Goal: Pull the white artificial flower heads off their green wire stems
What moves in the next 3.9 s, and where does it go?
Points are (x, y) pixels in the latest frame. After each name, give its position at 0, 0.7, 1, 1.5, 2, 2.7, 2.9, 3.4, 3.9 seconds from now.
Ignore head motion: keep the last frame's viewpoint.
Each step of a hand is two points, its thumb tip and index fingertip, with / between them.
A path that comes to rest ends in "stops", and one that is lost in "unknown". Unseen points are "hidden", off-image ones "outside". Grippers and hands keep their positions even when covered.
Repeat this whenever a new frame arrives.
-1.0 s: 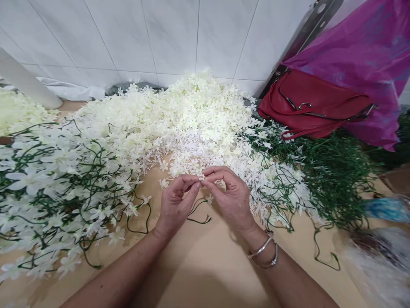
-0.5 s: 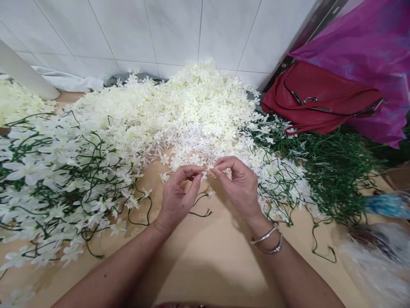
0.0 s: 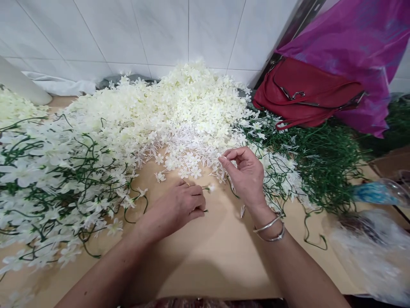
green wire stem with a white blossom: (200, 209) (194, 196) (194, 198) (195, 198) (195, 196) (196, 193) (195, 193) (195, 194) hidden
small white flower head: (221, 160) (207, 177) (205, 178) (203, 178) (202, 176) (203, 174) (203, 176) (201, 179) hidden
left hand: (204, 212)/(200, 211) (201, 180)/(199, 181) (201, 181)/(200, 181) (200, 181)/(199, 183) (199, 179)/(198, 184) (198, 177)/(199, 179) (198, 177)/(198, 180) (198, 180)/(199, 184) (162, 159)/(171, 155)
right hand: (221, 157)/(229, 159) (206, 176)/(212, 171) (204, 177)/(212, 173) (201, 178)/(211, 176) (200, 177)/(211, 175) (204, 172)/(204, 166) (202, 176)/(202, 171) (199, 178)/(204, 181) (216, 158)/(212, 158)

